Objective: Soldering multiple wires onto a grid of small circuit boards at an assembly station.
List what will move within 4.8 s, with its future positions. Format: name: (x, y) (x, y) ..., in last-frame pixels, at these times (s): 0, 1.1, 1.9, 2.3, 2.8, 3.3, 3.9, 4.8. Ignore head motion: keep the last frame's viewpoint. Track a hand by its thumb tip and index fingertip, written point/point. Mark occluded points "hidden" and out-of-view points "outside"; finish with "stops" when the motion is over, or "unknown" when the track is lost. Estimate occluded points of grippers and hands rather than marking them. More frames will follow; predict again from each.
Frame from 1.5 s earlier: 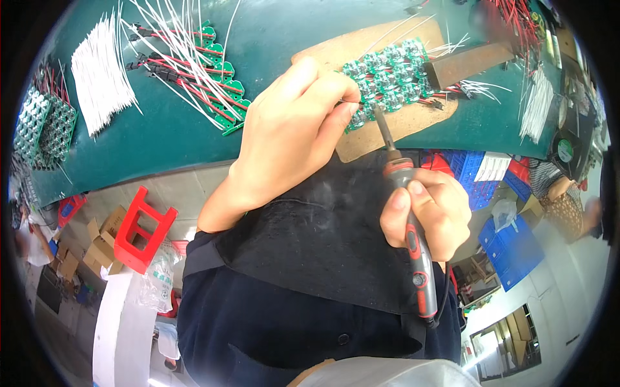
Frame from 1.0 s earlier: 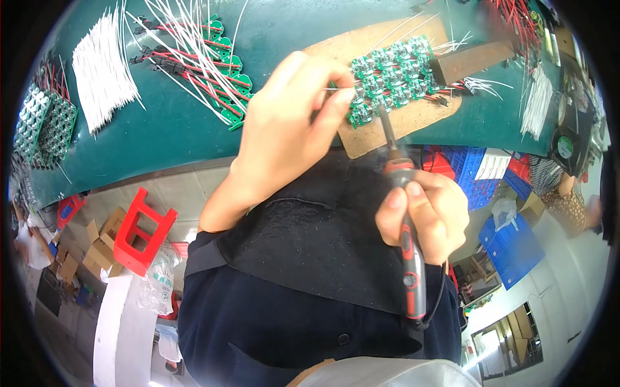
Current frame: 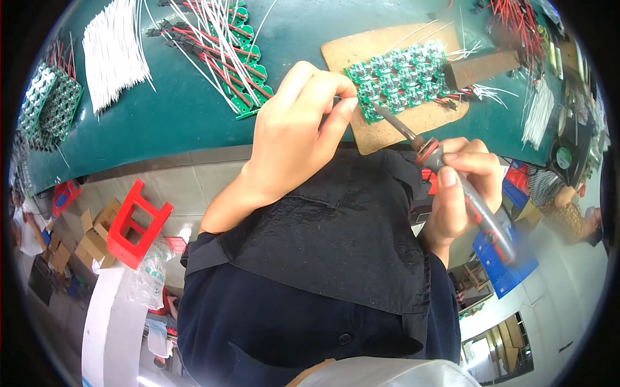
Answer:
gray and red soldering iron: (453, 181) (462, 174) (454, 187) (489, 160) (486, 154) (498, 146) (489, 167) (467, 176)
short thin solder wire: hidden (363, 84) (388, 85) (401, 86) hidden hidden hidden hidden
left hand: (348, 101)/(347, 95) (370, 89)/(369, 79) (365, 137)/(340, 130) (402, 89)/(403, 82) (397, 88)/(403, 82) (416, 78)/(420, 74) (433, 49)/(440, 38) (399, 65)/(400, 57)
right hand: (438, 168)/(451, 158) (441, 159)/(456, 151) (427, 165)/(447, 158) (478, 148)/(486, 140) (470, 142)/(479, 133) (481, 133)/(490, 126) (474, 141)/(490, 147) (451, 142)/(470, 146)

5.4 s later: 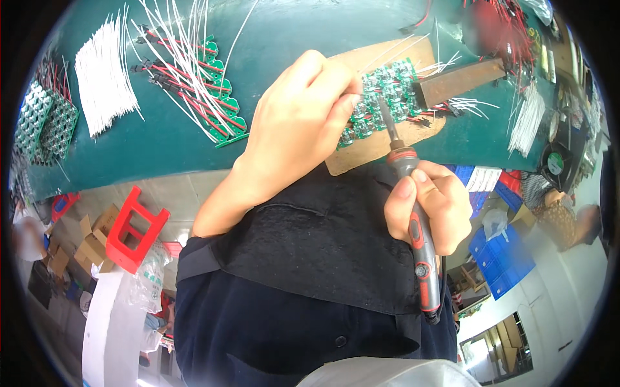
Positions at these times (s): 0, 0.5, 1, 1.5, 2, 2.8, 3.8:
gray and red soldering iron: (414, 208) (396, 210) (370, 215) (354, 223) (341, 223) (407, 185) (448, 165)
short thin solder wire: hidden (346, 85) hidden hidden hidden (307, 101) hidden
left hand: (348, 95)/(348, 88) (345, 90)/(344, 80) (332, 104)/(335, 99) (318, 116)/(316, 111) (313, 111)/(312, 104) (311, 109)/(306, 107) (343, 98)/(340, 94)
right hand: (401, 170)/(419, 170) (385, 173)/(400, 175) (359, 180)/(373, 181) (344, 189)/(359, 192) (331, 191)/(346, 198) (386, 166)/(397, 163) (426, 147)/(440, 144)

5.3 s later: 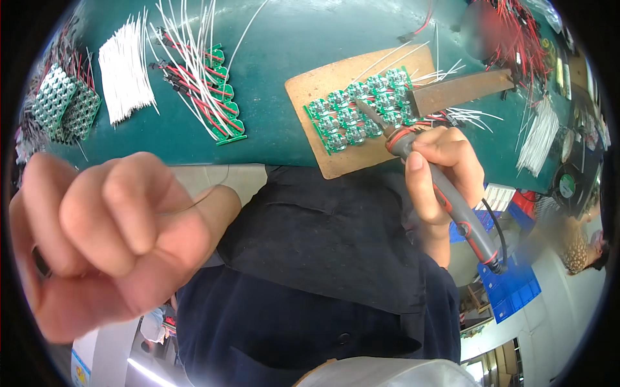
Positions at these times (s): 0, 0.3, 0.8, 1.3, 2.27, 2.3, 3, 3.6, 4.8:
gray and red soldering iron: (434, 177) (450, 182) (431, 180) (462, 169) (443, 179) (442, 178) (414, 183) (400, 194) (356, 206)
short thin solder wire: hidden hidden (335, 96) hidden hidden hidden (354, 73) (335, 77) (302, 81)
left hand: (76, 323)/(40, 231) (334, 65)/(326, 36) (341, 98)/(335, 96) (371, 89)/(372, 80) (376, 73)/(376, 64) (376, 74)/(377, 64) (359, 78)/(359, 70) (336, 81)/(335, 73) (306, 85)/(305, 77)
right hand: (406, 154)/(423, 151) (436, 157)/(446, 163) (403, 156)/(419, 153) (445, 146)/(456, 146) (420, 143)/(439, 139) (418, 142)/(436, 138) (390, 151)/(409, 142) (379, 158)/(395, 154) (345, 170)/(348, 161)

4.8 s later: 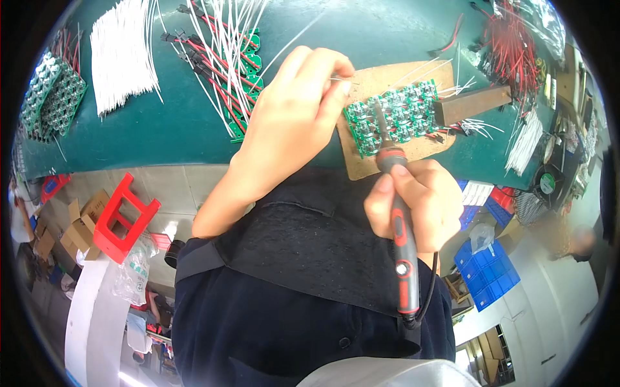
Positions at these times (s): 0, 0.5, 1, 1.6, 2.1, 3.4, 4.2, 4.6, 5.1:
gray and red soldering iron: (399, 206) (376, 211) (392, 201) (493, 143) (469, 94) (476, 156) (434, 154) (403, 138) (452, 136)
green circuit board panel with wires: (393, 116) (393, 116) (393, 116) (393, 116) (393, 112) (447, 84) (407, 87) (373, 70) (406, 78)
rusty metal bar: (474, 104) (474, 104) (474, 104) (456, 106) (443, 42) (477, 71) stops
short thin solder wire: (342, 80) (342, 85) (342, 90) hidden hidden hidden (384, 97) (350, 91) (377, 75)
left hand: (347, 85)/(346, 76) (341, 104)/(341, 99) (345, 92)/(343, 82) (363, 134)/(376, 117) (356, 130)/(373, 119) (441, 116)/(451, 106) (390, 113)/(387, 100) (363, 102)/(354, 93) (386, 79)/(385, 66)
right hand: (384, 172)/(395, 164) (364, 179)/(376, 171) (381, 165)/(392, 162) (464, 121)/(479, 119) (459, 69)/(466, 45) (450, 118)/(467, 131) (396, 135)/(400, 128) (374, 140)/(374, 124) (416, 110)/(441, 118)

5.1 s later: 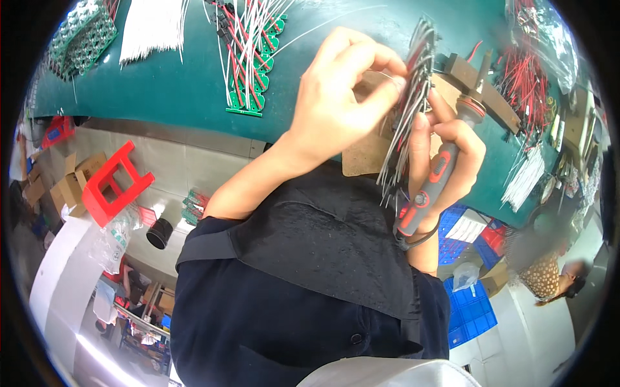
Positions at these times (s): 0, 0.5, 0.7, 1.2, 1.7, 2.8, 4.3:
gray and red soldering iron: (451, 145) (454, 143) (423, 142) (412, 144) (430, 148) (482, 158) (429, 141)
green circuit board panel with wires: (415, 87) (420, 79) (398, 75) (385, 74) (390, 77) (394, 81) (388, 76)
short thin solder wire: (387, 76) (401, 88) (388, 94) (355, 107) (355, 104) hidden hidden
left hand: (394, 82)/(395, 69) (406, 101)/(407, 89) (375, 95)/(374, 80) (375, 117)/(371, 100) (378, 114)/(377, 101) (376, 100)/(377, 88) (378, 97)/(375, 85)
right hand: (419, 116)/(442, 124) (409, 122)/(419, 138) (395, 121)/(402, 126) (384, 150)/(388, 131) (398, 138)/(414, 126) (476, 187)/(474, 126) (393, 137)/(417, 126)

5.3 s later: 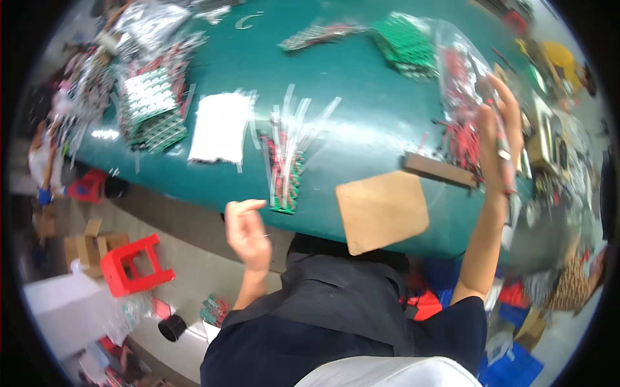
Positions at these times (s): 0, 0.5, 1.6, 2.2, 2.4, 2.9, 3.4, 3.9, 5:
gray and red soldering iron: (502, 145) (530, 238) hidden hidden hidden hidden hidden hidden hidden
green circuit board panel with wires: (286, 174) (286, 174) (286, 174) hidden hidden hidden (346, 184) (349, 196) (357, 193)
tan wooden board: (382, 210) (382, 210) (364, 255) (295, 172) (294, 165) (292, 156) (357, 200) (354, 202) (332, 205)
left hand: (251, 206)/(259, 202) (207, 191)/(220, 183) (257, 197)/(265, 194) (277, 180)/(267, 169) (275, 174)/(268, 161) (268, 184)/(261, 162) (325, 205)/(343, 193) (331, 200)/(342, 197) (335, 206)/(349, 197)
right hand: (477, 101)/(487, 90) (535, 260)/(532, 233) (386, 275)/(378, 262) (306, 158)/(330, 165) (305, 156)/(326, 163) (312, 162)/(305, 153) (385, 188)/(364, 185) (391, 191)/(371, 189) (318, 159)/(309, 159)

